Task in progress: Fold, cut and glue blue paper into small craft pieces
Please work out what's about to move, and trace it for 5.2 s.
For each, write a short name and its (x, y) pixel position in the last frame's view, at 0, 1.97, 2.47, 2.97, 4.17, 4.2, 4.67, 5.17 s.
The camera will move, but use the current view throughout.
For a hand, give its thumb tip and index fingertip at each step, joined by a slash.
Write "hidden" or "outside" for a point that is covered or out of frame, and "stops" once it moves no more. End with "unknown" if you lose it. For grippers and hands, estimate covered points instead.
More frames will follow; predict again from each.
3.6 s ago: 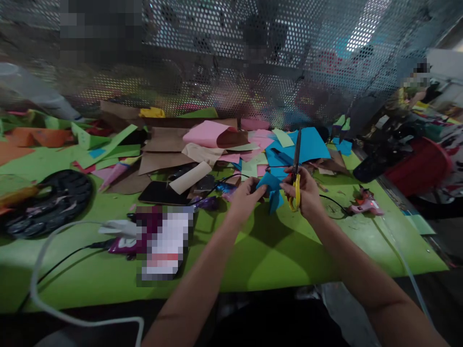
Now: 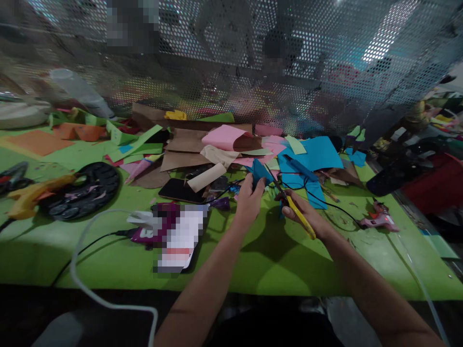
yellow-handled scissors: (287, 199) (288, 199) (288, 198) (293, 197) (339, 188) stops
blue paper triangle: (260, 173) (268, 177) (269, 177) (274, 178) (264, 179) (265, 179) (268, 182) (269, 181)
blue paper triangle: (281, 210) (281, 210) (281, 210) (281, 210) (283, 205) (284, 204) (284, 206) (290, 196)
left hand: (263, 178)/(261, 186) (269, 180)/(269, 187) (274, 179)/(270, 190) (274, 181)/(271, 189) (267, 179)/(263, 189) (267, 179)/(265, 189) (269, 184)/(272, 183) (270, 185)/(272, 183)
right hand: (279, 210)/(278, 201) (278, 207)/(279, 203) (278, 207)/(280, 203) (279, 201)/(283, 203) (284, 208)/(288, 202) (284, 208)/(287, 203) (286, 212)/(287, 203) (292, 196)/(298, 196)

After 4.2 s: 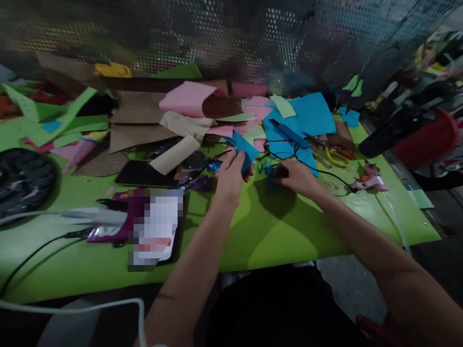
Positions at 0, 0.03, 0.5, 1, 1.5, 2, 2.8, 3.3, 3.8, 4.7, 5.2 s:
blue paper triangle: (245, 150) (246, 151) (251, 153) (252, 152) (267, 168) (275, 170) (273, 168) hidden hidden hidden hidden
blue paper triangle: (271, 177) (272, 177) (273, 179) (278, 168) (278, 159) (279, 167) (277, 165) (284, 165) (284, 163) (286, 164) (284, 173)
left hand: (248, 149)/(246, 162) (249, 150)/(248, 163) (253, 155)/(257, 155) (254, 157)/(257, 154) (268, 164)/(268, 162) (276, 174)/(278, 179) (274, 174)/(274, 176) (271, 168)/(266, 183) (275, 169)/(267, 180) (274, 171)/(269, 182) (275, 175)/(270, 183)
right hand: (273, 180)/(276, 174) (272, 181)/(275, 175) (275, 185)/(276, 175) (280, 168)/(287, 166) (277, 164)/(285, 159) (287, 148)/(291, 155) (274, 169)/(278, 167) (288, 157)/(296, 163) (292, 155)/(297, 161) (290, 158)/(295, 162) (290, 158)/(290, 166)

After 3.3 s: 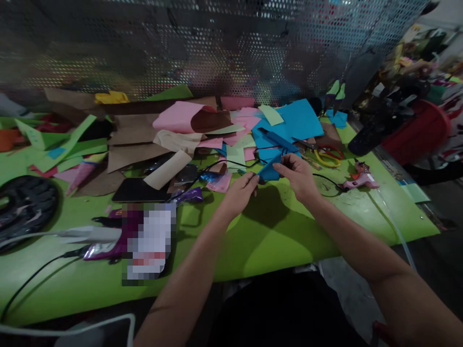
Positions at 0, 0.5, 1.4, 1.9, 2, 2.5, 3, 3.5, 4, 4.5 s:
blue paper triangle: (270, 172) (269, 170) (271, 171) (270, 179) (270, 178) (269, 182) (267, 175) (266, 172) stops
left hand: (259, 175)/(255, 190) (262, 176)/(255, 187) (261, 178)/(257, 189) (263, 181)/(259, 190) (264, 181)/(259, 189) (267, 179)/(263, 197) (265, 176)/(264, 186) stops
right hand: (273, 164)/(283, 168) (275, 162)/(283, 167) (274, 164)/(281, 167) (273, 165)/(276, 172) (279, 160)/(277, 167) (274, 174)/(271, 171) (275, 167)/(281, 169) stops

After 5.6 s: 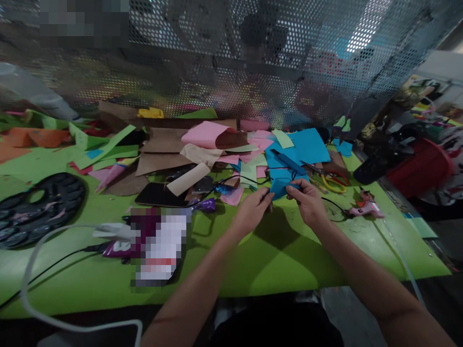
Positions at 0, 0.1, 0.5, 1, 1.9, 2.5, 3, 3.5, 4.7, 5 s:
blue paper triangle: (279, 188) (278, 189) (277, 192) (277, 197) (279, 194) (268, 188) stops
left hand: (275, 192)/(270, 206) (274, 192)/(269, 207) (272, 195)/(268, 204) (272, 193)/(265, 202) (272, 192)/(272, 196) (264, 187)/(261, 198) (265, 187)/(262, 198) (268, 190)/(264, 199) (256, 185)/(252, 185) (269, 188)/(265, 191)
right hand: (286, 187)/(290, 187) (286, 187)/(289, 187) (282, 191)/(287, 191) (281, 193)/(285, 193) (275, 198)/(277, 196) (270, 202)/(278, 204) (273, 198)/(281, 207) (274, 198)/(280, 205) (278, 196)/(282, 201) (279, 196)/(282, 203)

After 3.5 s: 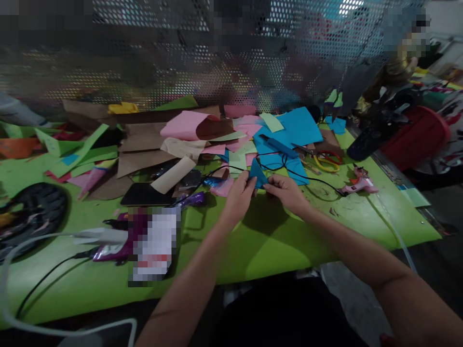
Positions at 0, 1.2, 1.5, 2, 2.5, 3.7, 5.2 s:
blue paper triangle: (258, 174) (257, 176) (258, 174) (248, 188) (250, 196) (264, 207) (255, 217)
thin wooden stick: hidden hidden hidden hidden (342, 157) (263, 216) (268, 225)
left hand: (256, 178)/(252, 187) (244, 174)/(240, 175) (256, 175)/(254, 179) (257, 195)/(251, 191) (259, 203)/(248, 186) (273, 216)/(264, 214) (265, 245)/(269, 227)
right hand: (262, 186)/(269, 192) (267, 183)/(272, 188) (267, 183)/(271, 189) (312, 163)/(311, 161) (347, 163)/(343, 161) (279, 221)/(272, 214) (274, 221)/(272, 224)

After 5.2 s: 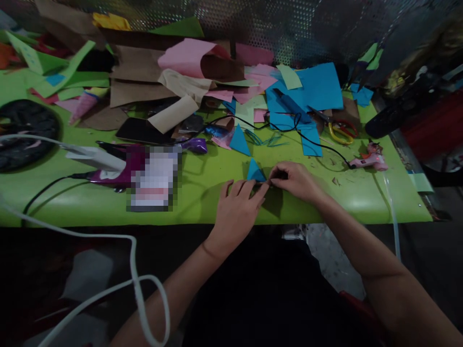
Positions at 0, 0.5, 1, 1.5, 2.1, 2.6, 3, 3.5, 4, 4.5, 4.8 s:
left hand: (261, 198)/(268, 184) (260, 202)/(266, 186) (260, 201)/(266, 185) (260, 202)/(265, 186) (261, 201)/(266, 184) (261, 195)/(266, 178) (259, 189)/(265, 175) (261, 189)/(264, 173) (251, 196)/(256, 179) (257, 193)/(261, 174) (256, 191)/(261, 172)
right hand: (272, 180)/(270, 182) (270, 180)/(271, 181) (277, 180)/(272, 181) (272, 184)/(269, 183) (271, 180)/(269, 180) (275, 178)/(268, 175) (275, 183)/(265, 175) (273, 185)/(265, 177) (271, 183)/(265, 175) (272, 182)/(264, 171) (271, 185)/(261, 173)

